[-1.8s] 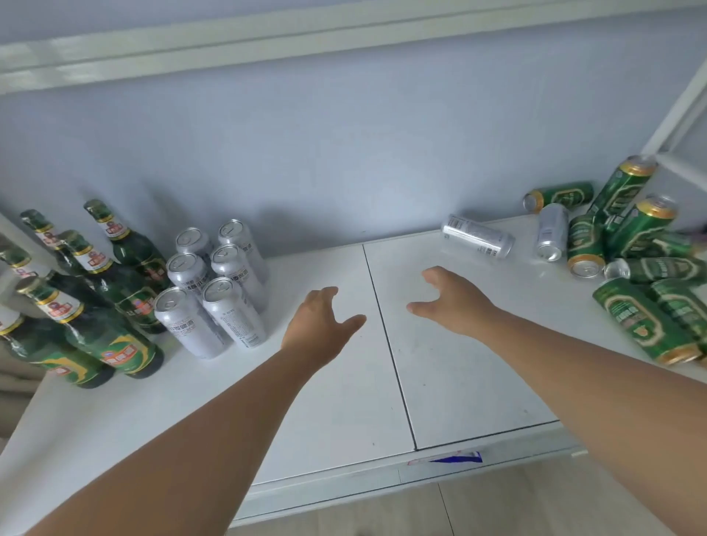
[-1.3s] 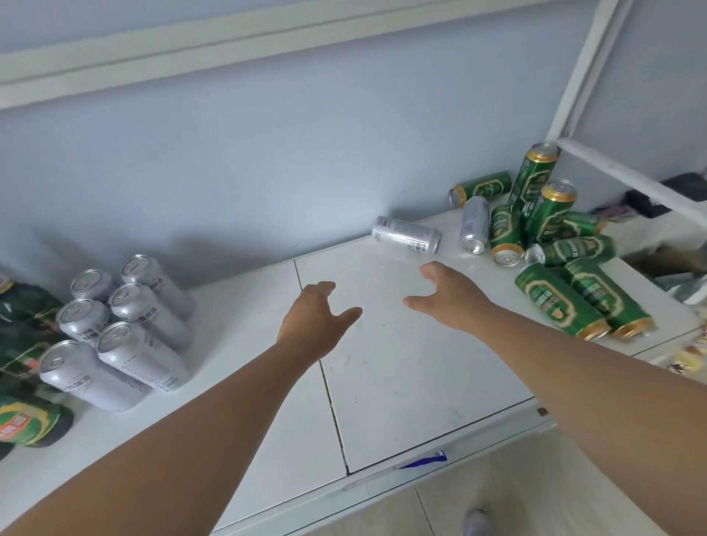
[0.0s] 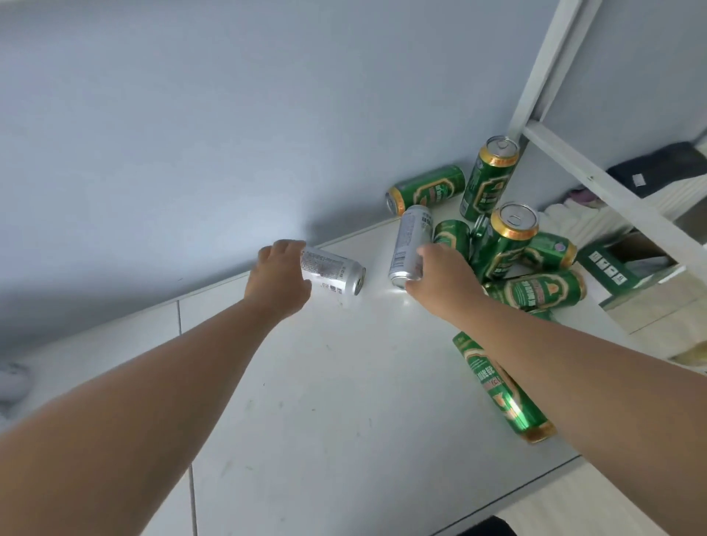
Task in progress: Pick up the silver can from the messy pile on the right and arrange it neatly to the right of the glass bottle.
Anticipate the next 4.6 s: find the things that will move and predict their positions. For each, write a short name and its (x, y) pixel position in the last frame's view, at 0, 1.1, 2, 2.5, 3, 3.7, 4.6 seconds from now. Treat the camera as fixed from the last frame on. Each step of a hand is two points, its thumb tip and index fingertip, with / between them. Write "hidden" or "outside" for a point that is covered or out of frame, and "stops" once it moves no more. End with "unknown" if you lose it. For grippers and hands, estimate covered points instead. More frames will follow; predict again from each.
silver can: (326, 271) (320, 256) (305, 286) (306, 298) (302, 308) (298, 305) (312, 310)
silver can: (411, 245) (397, 237) (375, 274) (374, 282) (393, 257) stops
left hand: (302, 280)/(300, 241) (300, 275)/(295, 243) (324, 323)/(302, 308) (327, 332)/(303, 315) (318, 337)/(296, 323) (319, 338)/(297, 323) (343, 355)/(315, 328)
right hand: (410, 283)/(422, 268) (395, 264)/(376, 232) (357, 271)/(377, 241) (376, 280)/(376, 241) (374, 296)/(372, 289) (363, 261)/(385, 233) (373, 242)/(396, 202)

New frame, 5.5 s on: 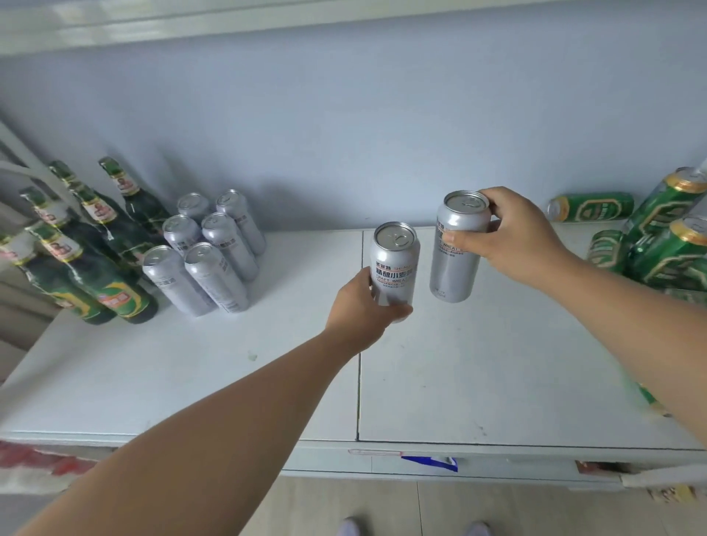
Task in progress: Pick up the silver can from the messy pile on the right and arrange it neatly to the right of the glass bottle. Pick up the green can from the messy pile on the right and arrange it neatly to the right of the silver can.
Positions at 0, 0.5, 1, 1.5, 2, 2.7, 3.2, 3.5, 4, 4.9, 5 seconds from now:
silver can: (393, 269) (334, 279) (285, 291) (177, 302) (156, 321) (172, 324) (175, 324) (174, 324) (175, 324) (170, 334) (170, 334)
silver can: (458, 246) (401, 257) (348, 273) (235, 299) (203, 317) (213, 323) (212, 322) (208, 323) stops
left hand: (408, 306)/(390, 283) (352, 313)/(333, 292) (303, 325)/(286, 302) (181, 338)/(172, 314) (154, 357)/(148, 333) (170, 355)/(163, 334) (173, 356)/(165, 336) (173, 356)/(164, 338) (160, 356)/(158, 341) (332, 404)/(313, 373) (358, 403)/(342, 371)
right hand: (448, 235)/(463, 209) (383, 247)/(395, 215) (325, 269)/(336, 236) (187, 304)/(208, 269) (164, 323)/(169, 284) (178, 330)/(182, 293) (168, 330)/(190, 297) (160, 326)/(190, 298) (174, 324)/(202, 311) (426, 384)/(454, 360) (452, 379)/(479, 358)

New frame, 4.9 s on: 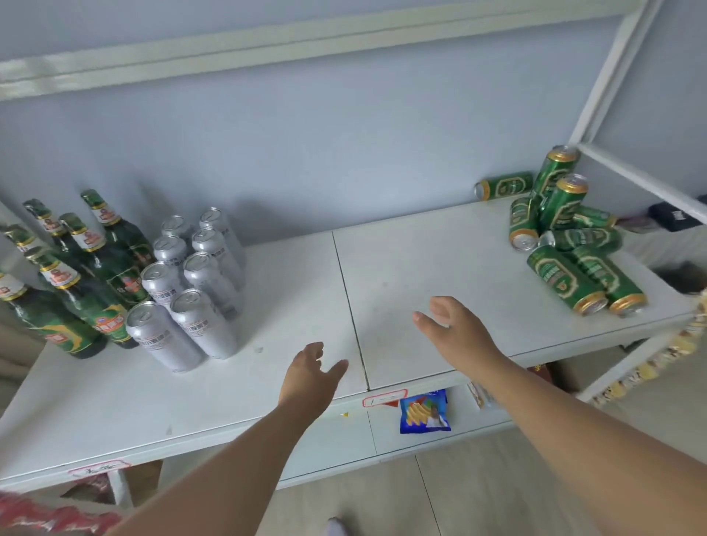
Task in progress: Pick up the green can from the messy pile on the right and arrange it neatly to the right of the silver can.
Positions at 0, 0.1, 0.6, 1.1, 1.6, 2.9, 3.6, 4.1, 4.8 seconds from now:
green can with gold rim: (567, 280) (567, 280) (567, 280) (567, 280) (567, 280) (542, 253) (487, 242) (405, 245) (288, 239)
green can with gold rim: (609, 281) (609, 281) (609, 281) (609, 281) (609, 281) (610, 248) (547, 224) (461, 222) (349, 225)
left hand: (343, 358)/(319, 343) (364, 352)/(343, 336) (415, 302)/(400, 290) (489, 284)/(470, 277) (543, 274)/(541, 243) (532, 273)/(524, 248) (499, 267)/(478, 254) (420, 270)/(401, 259) (310, 257)/(293, 250)
right hand: (416, 313)/(431, 297) (433, 305)/(448, 292) (501, 275)/(518, 266) (592, 266)/(606, 261) (612, 292)/(634, 291) (602, 247)/(628, 241) (543, 218)/(554, 206) (452, 213)/(459, 195) (335, 220)/(343, 205)

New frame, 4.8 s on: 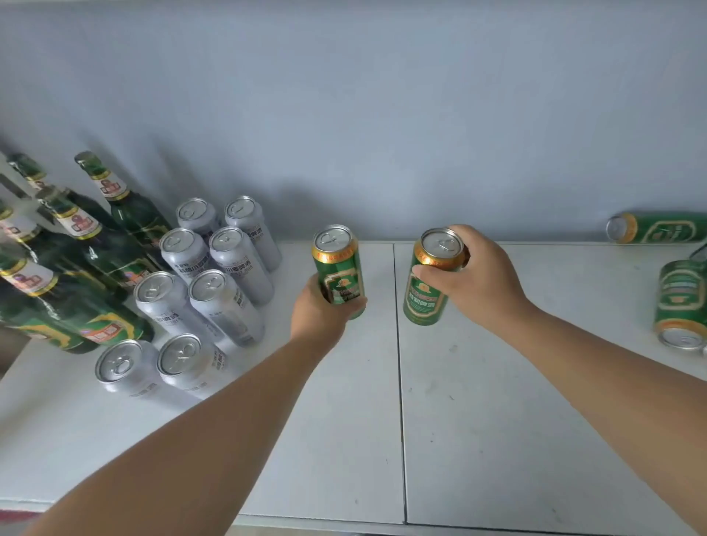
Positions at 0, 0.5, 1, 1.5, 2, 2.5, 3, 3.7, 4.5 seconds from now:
green can with gold rim: (339, 272) (308, 236) (301, 232) (301, 231) (304, 238) stops
green can with gold rim: (432, 276) (371, 236) (354, 231) (350, 234) (351, 242) stops
left hand: (363, 300)/(343, 281) (332, 260)/(311, 246) (323, 254)/(294, 241) (323, 254)/(299, 242) (324, 276)/(298, 268) (352, 318)/(328, 295) (454, 344)/(421, 315) (650, 387)/(603, 347) outside/(661, 317)
right hand: (415, 271)/(433, 248) (354, 229)/(365, 208) (343, 228)/(347, 201) (338, 235)/(343, 200) (360, 259)/(374, 225) (410, 302)/(432, 269) (527, 336)/(536, 311) outside outside

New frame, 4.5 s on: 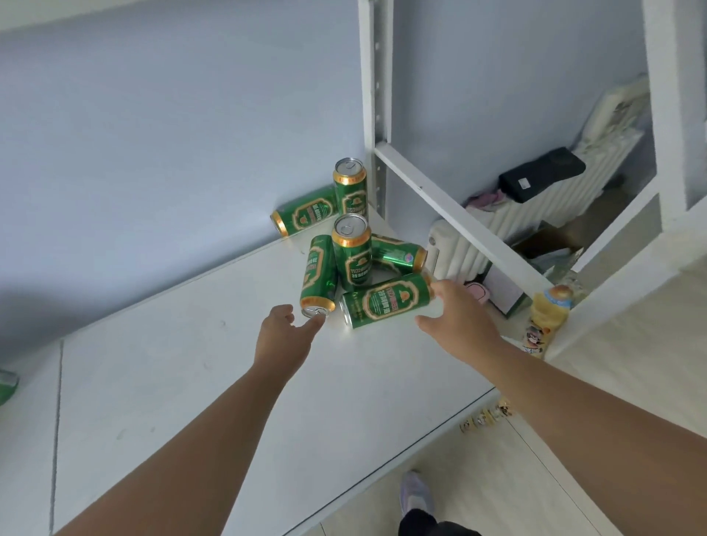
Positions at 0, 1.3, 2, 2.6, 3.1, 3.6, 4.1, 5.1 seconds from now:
green can with gold rim: (319, 276) (305, 270) (269, 287) (270, 295) (242, 292) (144, 346) outside outside
green can with gold rim: (387, 301) (378, 295) (353, 296) (339, 304) (319, 292) (237, 308) (34, 411) outside
left hand: (320, 311)/(289, 304) (313, 290)/(286, 285) (275, 278)/(237, 260) (304, 311)/(268, 304) (280, 312)/(249, 307) (202, 367)/(165, 364) (23, 483)/outside outside
right hand: (416, 318)/(429, 289) (387, 301)/(403, 282) (347, 296)/(358, 260) (332, 313)/(333, 266) (301, 297)/(311, 256) (210, 312)/(219, 270) outside outside

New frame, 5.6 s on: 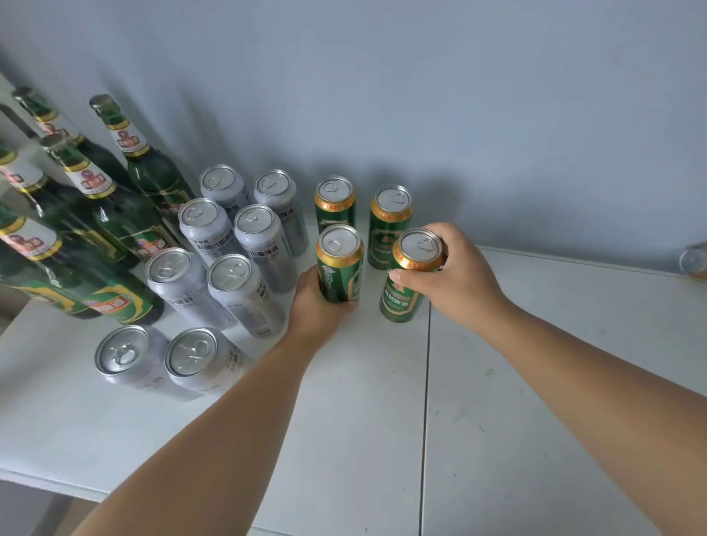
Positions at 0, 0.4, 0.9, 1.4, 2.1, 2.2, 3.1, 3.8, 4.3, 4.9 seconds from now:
green can with gold rim: (410, 276) (397, 274) (392, 270) stops
left hand: (356, 304)/(335, 273) (365, 298)/(326, 270) (337, 303)/(317, 269) (331, 302)/(313, 270) (340, 315)/(320, 291) (344, 317)/(326, 292) (507, 369)/(470, 333) (602, 404)/(564, 355) outside/(698, 353) outside
right hand: (390, 274)/(415, 239) (378, 279)/(398, 240) (380, 279)/(387, 228) (386, 277)/(393, 223) (388, 278)/(420, 218) (400, 277)/(433, 221) (615, 353)/(621, 302) outside outside outside

